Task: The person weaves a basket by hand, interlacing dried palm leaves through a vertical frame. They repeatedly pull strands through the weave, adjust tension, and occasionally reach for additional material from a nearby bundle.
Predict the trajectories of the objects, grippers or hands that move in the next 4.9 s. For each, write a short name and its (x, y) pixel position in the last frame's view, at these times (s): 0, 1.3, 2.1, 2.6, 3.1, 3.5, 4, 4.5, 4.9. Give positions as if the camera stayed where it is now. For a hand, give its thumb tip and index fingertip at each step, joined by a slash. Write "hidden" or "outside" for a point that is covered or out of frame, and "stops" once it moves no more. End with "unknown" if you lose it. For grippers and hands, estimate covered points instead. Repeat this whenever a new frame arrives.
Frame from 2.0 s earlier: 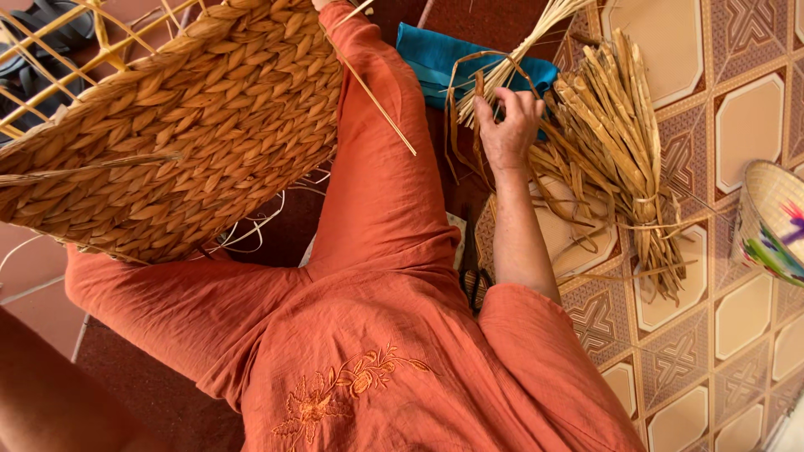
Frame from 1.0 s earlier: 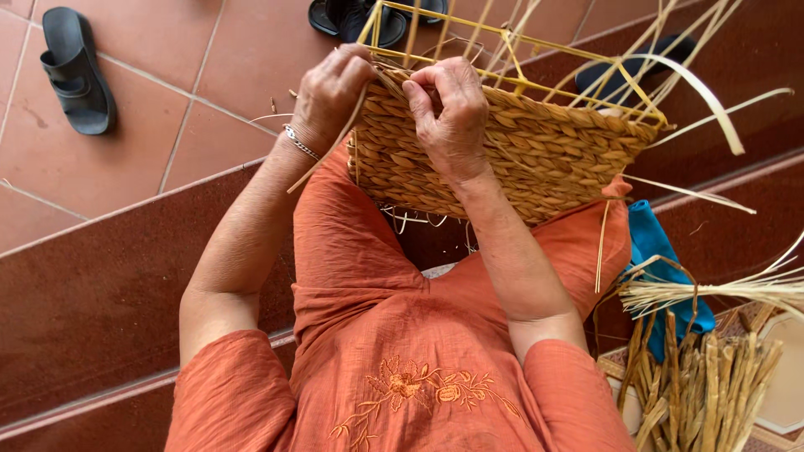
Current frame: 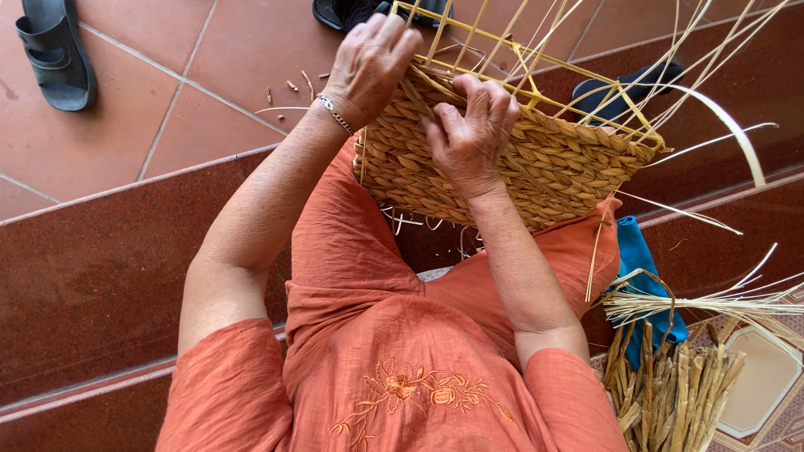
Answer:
dried brown leaf strand: (430, 83) (435, 77) (456, 95) hidden hidden hidden hidden hidden hidden
left hand: (406, 49)/(415, 30) (406, 76)/(418, 62) (438, 69)/(449, 68) (448, 103)/(442, 84) (443, 77)/(439, 67) (431, 88)/(436, 80) (446, 76)/(463, 48) (459, 99)/(472, 87) (465, 92)/(464, 82)
right hand: (423, 121)/(440, 112) (447, 83)/(472, 94) (466, 112)/(476, 112) (471, 98)/(483, 100) (467, 102)/(481, 102) (461, 91)/(478, 99) (456, 125)/(487, 110) (477, 97)/(497, 89) (466, 119)/(474, 111)

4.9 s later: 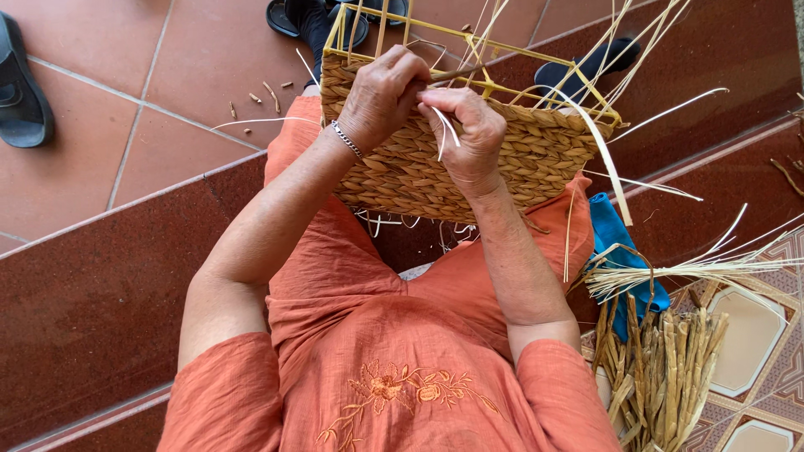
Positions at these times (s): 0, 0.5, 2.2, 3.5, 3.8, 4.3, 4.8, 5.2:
woven basket on yellow frame: (459, 132) (461, 135) (429, 175) (472, 146) stops
dried brown leaf strand: hidden hidden (609, 341) (541, 161) (543, 155) (539, 178) (473, 119) (573, 174)
left hand: (421, 80)/(418, 70) (414, 97)/(414, 93) (366, 127)/(378, 123) (422, 122)/(425, 122) (419, 125)/(423, 123) (433, 91)/(440, 49) (453, 97)/(464, 95) (457, 138)/(457, 111)
right hand: (422, 105)/(429, 97) (441, 93)/(465, 100) (610, 341)/(613, 343) (441, 109)/(457, 113) (442, 102)/(456, 106) (463, 122)/(466, 118) (474, 134)/(481, 133) (487, 115)/(493, 111)

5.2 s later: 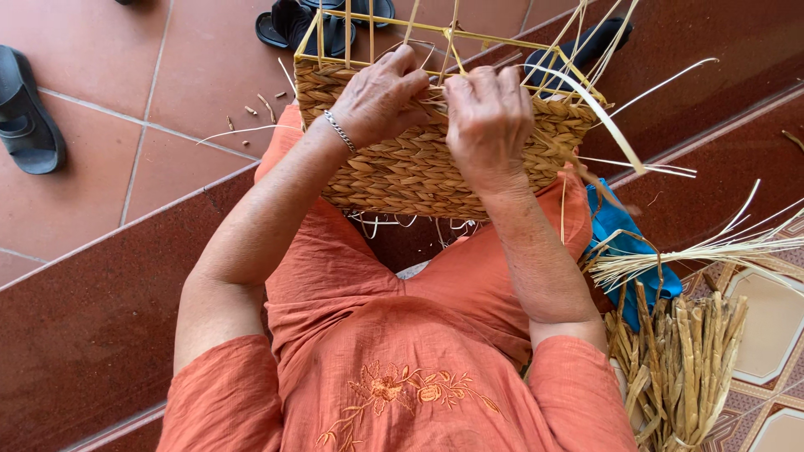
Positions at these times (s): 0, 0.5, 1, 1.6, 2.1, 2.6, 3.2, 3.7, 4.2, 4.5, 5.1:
woven basket on yellow frame: (440, 123) (435, 123) (434, 124) (436, 126) (410, 151) (401, 165) (434, 166) (447, 138) (435, 124) stops
dried brown leaf strand: (546, 144) (479, 130) hidden hidden (431, 140) (412, 144) (465, 163) hidden hidden hidden hidden
dried brown leaf strand: hidden hidden hidden hidden hidden (635, 336) (663, 332) (550, 178) (535, 138) (536, 141) (546, 144)
left hand: (423, 118)/(419, 89) (415, 88)/(428, 71) (416, 106)/(431, 65) (402, 94)/(408, 86) (380, 97)/(381, 101) (370, 106)/(367, 108) (391, 119)/(395, 118) (407, 119)/(412, 113) (400, 114)/(404, 110) (410, 81)/(411, 68) (424, 71)/(437, 57)
right hand: (447, 88)/(452, 83) (465, 94)/(480, 108) (436, 106)/(434, 94) (438, 86)/(459, 92) (479, 144)/(493, 147) (615, 311)/(622, 314) (663, 331)/(668, 330) (459, 133)/(467, 134) (422, 87)/(438, 93) (426, 99)/(437, 99) (448, 122)/(453, 116)

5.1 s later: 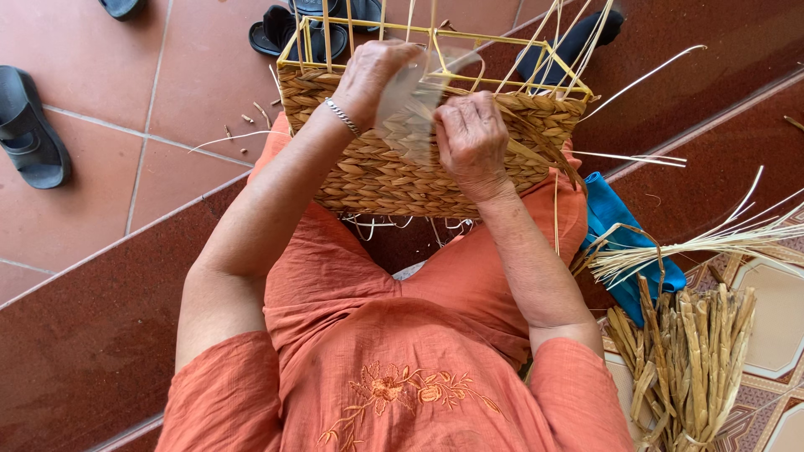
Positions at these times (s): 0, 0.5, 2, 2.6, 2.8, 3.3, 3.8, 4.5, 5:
woven basket on yellow frame: (425, 123) (419, 122) (419, 127) (420, 132) (419, 135) (414, 136) (423, 123) (422, 103) (422, 105)
dried brown leaf strand: (534, 136) (536, 136) (469, 111) (511, 120) (512, 128) (508, 128) (507, 118) (519, 104) (530, 112)
left hand: (411, 69)/(423, 54) (409, 97)/(423, 85) (417, 82)/(409, 85) (418, 90)/(414, 88) (416, 92)/(415, 89) (417, 91)/(414, 90) (410, 92)/(423, 84) (328, 79)/(339, 70) (392, 18)/(401, 13)
right hand: (437, 117)/(441, 111) (429, 91)/(428, 77) (474, 132)/(489, 119) (512, 207)/(514, 190) (514, 231)/(514, 217) (530, 209)/(533, 202) (441, 157)/(444, 151) (432, 84)/(428, 75) (436, 77)/(433, 70)

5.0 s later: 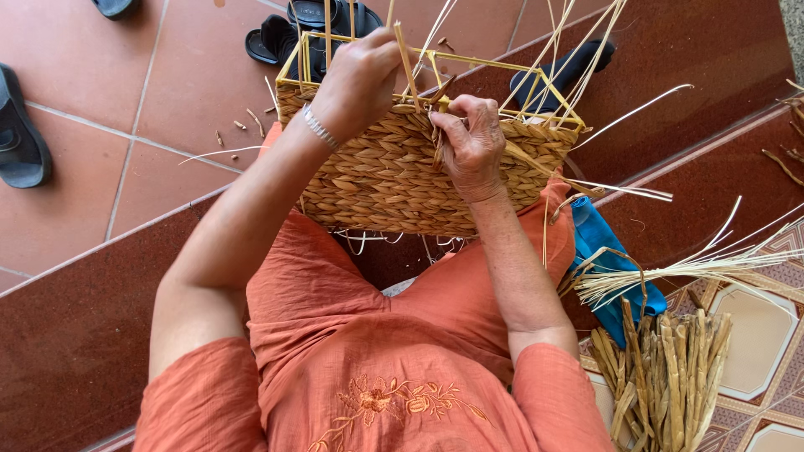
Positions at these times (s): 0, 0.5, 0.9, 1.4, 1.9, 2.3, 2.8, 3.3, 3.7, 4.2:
woven basket on yellow frame: (421, 144) (433, 127) (433, 127) (439, 117) (430, 123) (427, 126) (420, 125) (427, 134) (427, 140) (423, 157)
dried brown leaf strand: (525, 158) (537, 142) (537, 140) hidden hidden hidden hidden hidden hidden hidden
left hand: (395, 60)/(404, 56) (419, 91)/(432, 88) (426, 90)/(431, 88) (371, 27)/(365, 10) (419, 92)/(443, 90) (442, 90)/(445, 87) (437, 94)/(434, 80) (435, 41)/(441, 33) (459, 111)/(468, 112) (475, 131)/(476, 107)
right hand: (435, 118)/(434, 113) (453, 102)/(448, 95) (453, 101)/(452, 91) (447, 105)/(453, 88) (438, 97)/(449, 86) (455, 88)/(458, 77) (459, 69)/(457, 73) (478, 110)/(476, 89) (488, 135)/(503, 112) (489, 151)/(509, 136)

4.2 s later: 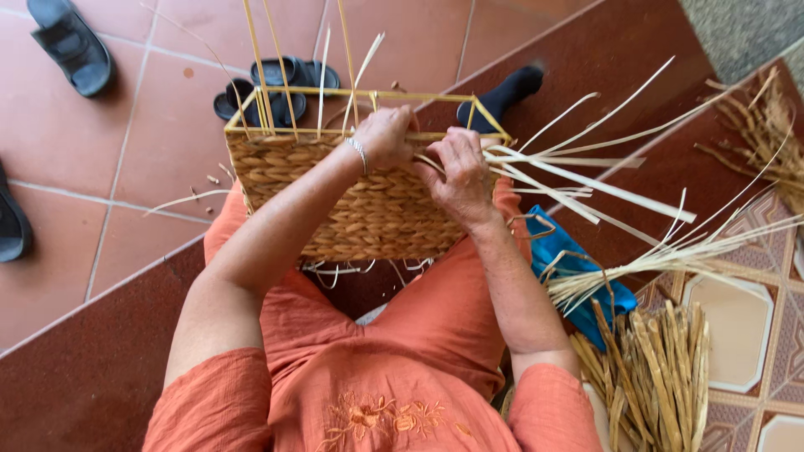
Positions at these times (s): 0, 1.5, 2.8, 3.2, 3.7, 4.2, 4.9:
left hand: (413, 151)/(411, 130) (365, 159)/(376, 143) (387, 141)/(384, 140) (403, 153)/(402, 145) (403, 151)/(402, 151) (412, 131)/(409, 128) (401, 122)/(397, 132)
right hand: (419, 164)/(433, 148) (402, 231)/(403, 209) (479, 235)/(480, 224) (432, 230)/(449, 216) (495, 169)/(500, 170) (453, 171)/(463, 156) (421, 146)/(437, 147)

